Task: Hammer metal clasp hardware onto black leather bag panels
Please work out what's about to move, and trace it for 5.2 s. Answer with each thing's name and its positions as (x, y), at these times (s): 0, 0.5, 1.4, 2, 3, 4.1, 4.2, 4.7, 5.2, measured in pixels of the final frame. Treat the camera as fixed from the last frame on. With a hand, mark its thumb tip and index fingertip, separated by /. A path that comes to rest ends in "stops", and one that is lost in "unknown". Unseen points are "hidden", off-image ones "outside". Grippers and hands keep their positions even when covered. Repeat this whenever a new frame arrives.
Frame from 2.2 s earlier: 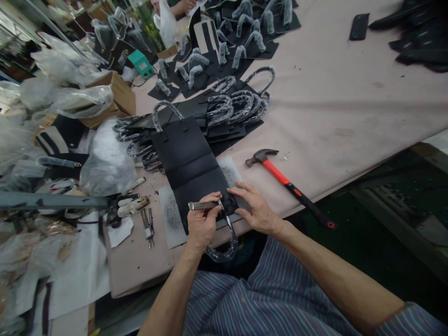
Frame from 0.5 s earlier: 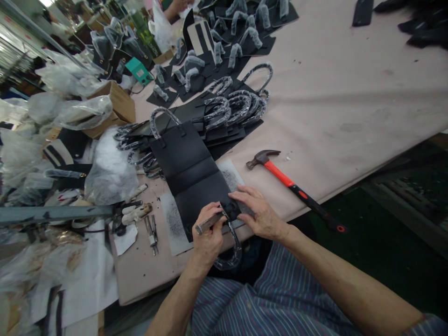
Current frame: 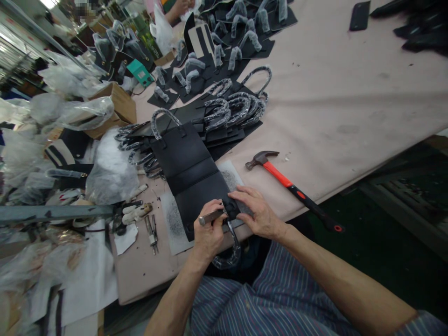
claw hammer with red and black handle: (286, 183) (286, 183) (289, 204) hidden (276, 180) (283, 189) stops
wide two-pronged metal punch: (211, 217) (214, 215) (217, 215) (218, 210) (218, 212) (108, 254) (105, 262) (126, 249) (129, 242)
left hand: (222, 213)/(224, 210) (223, 213)/(225, 210) (224, 215)/(226, 214) (224, 214)/(227, 213) (225, 215)/(227, 213) (127, 252)/(131, 258) (122, 259)/(126, 268) (136, 249)/(138, 251) (151, 239)/(150, 247)
right hand: (238, 213)/(231, 195) (239, 215)/(230, 197) (277, 195)/(282, 202) (321, 271)/(323, 261) (260, 194)/(257, 178) (233, 221)/(224, 206) (233, 221)/(224, 205) (228, 221)/(217, 210) (232, 219)/(220, 212)

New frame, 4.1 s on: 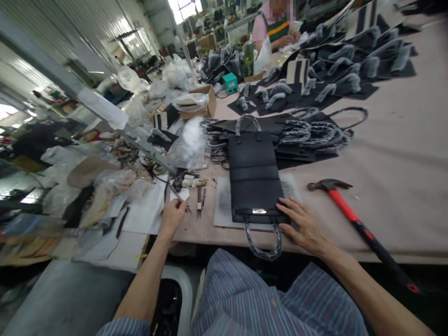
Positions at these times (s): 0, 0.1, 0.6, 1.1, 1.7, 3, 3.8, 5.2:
wide two-pronged metal punch: (177, 196) (171, 201) (186, 199) (187, 197) (185, 208) stops
flat dark steel punch: (199, 199) (199, 199) (199, 199) (199, 199) (199, 199) (199, 199) (201, 196) (233, 203)
left hand: (187, 202)/(186, 208) (179, 206)/(178, 213) (191, 204)/(188, 207) (200, 204)/(197, 209) (224, 204)/(224, 203) (236, 222)/(247, 224) (210, 205)/(214, 200) (247, 210)/(245, 206)
right hand: (283, 223)/(278, 207) (282, 222)/(277, 206) (278, 220)/(269, 208) (283, 221)/(273, 210) (278, 212)/(273, 210) (284, 220)/(269, 216) (286, 225)/(271, 206) (287, 226)/(270, 210)

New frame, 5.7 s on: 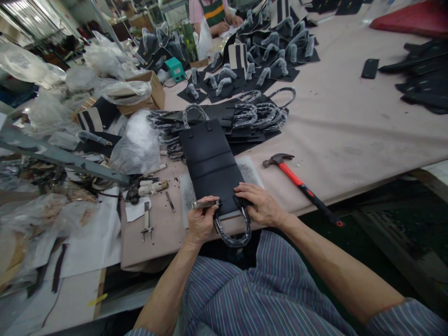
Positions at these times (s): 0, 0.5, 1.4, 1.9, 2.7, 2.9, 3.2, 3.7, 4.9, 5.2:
claw hammer with red and black handle: (298, 183) (298, 183) (298, 183) (298, 191) (264, 197) (347, 130) (280, 177) (293, 180) stops
flat dark steel punch: (205, 203) (205, 203) (212, 193) (216, 194) (220, 199) (218, 194) (219, 194) (217, 196) (206, 199) (207, 198)
left hand: (215, 205)/(214, 201) (216, 205)/(214, 201) (220, 201)/(222, 199) (220, 204)/(223, 202) (221, 204)/(223, 204) (220, 204)/(223, 202) (221, 204)/(223, 203) (221, 204)/(223, 202) (218, 201)/(219, 199) (219, 202)/(220, 199)
right hand: (251, 208)/(235, 197) (251, 207)/(235, 197) (269, 192)/(261, 180) (287, 194)/(292, 196) (265, 208)/(287, 216) (299, 189)/(296, 200) (280, 188)/(291, 198) (256, 197)/(243, 189) (247, 203)/(236, 189) (247, 204)/(236, 189)

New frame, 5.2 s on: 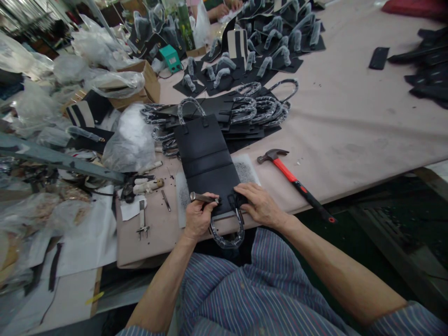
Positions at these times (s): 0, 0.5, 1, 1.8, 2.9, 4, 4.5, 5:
flat dark steel punch: (203, 198) (209, 195) (208, 198) (209, 198) (208, 201) (139, 217) (150, 216) (161, 215)
thin metal hole punch: (166, 201) (166, 201) (166, 201) (166, 201) (166, 201) (166, 201) (166, 197) (171, 192)
left hand: (214, 202)/(216, 199) (218, 200)/(220, 198) (219, 202)/(221, 200) (219, 202)/(221, 200) (219, 202)/(221, 199) (156, 217)/(159, 224) (169, 200)/(166, 205) (169, 204)/(169, 203)
right hand: (243, 204)/(232, 189) (247, 204)/(236, 188) (283, 191)/(287, 190) (280, 194)/(289, 205) (250, 194)/(242, 185) (235, 201)/(228, 196) stops

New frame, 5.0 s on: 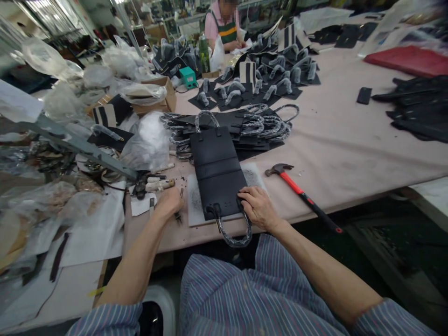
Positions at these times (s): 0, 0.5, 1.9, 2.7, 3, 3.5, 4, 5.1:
claw hammer with red and black handle: (299, 191) (299, 191) (299, 191) (299, 191) (299, 191) (299, 191) (298, 198) (312, 162)
thin metal hole punch: (181, 192) (200, 186) (221, 197) (223, 196) stops
left hand: (179, 203)/(179, 202) (206, 189)/(202, 188) (225, 199)/(225, 199) (226, 199)/(226, 200) (227, 201)/(230, 202) stops
right hand: (244, 201)/(237, 197) (245, 201)/(238, 196) (244, 200)/(239, 195) (245, 201)/(239, 196) (244, 201)/(240, 197) (260, 195)/(255, 188) (291, 203)/(294, 203) (292, 188)/(295, 199)

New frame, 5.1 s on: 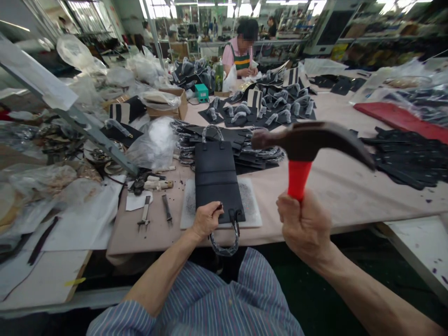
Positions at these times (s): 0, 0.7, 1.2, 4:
claw hammer with red and black handle: (297, 185) (283, 207) (288, 217) (288, 217)
thin metal hole punch: (220, 206) (220, 207) (193, 191) (175, 195)
left hand: (220, 211)/(223, 214) (222, 210)/(225, 209) (201, 190)/(203, 194) (141, 223)/(144, 215)
right hand: (278, 203)/(280, 214) (272, 210)/(271, 202) (237, 214)/(230, 206) (241, 204)/(239, 209)

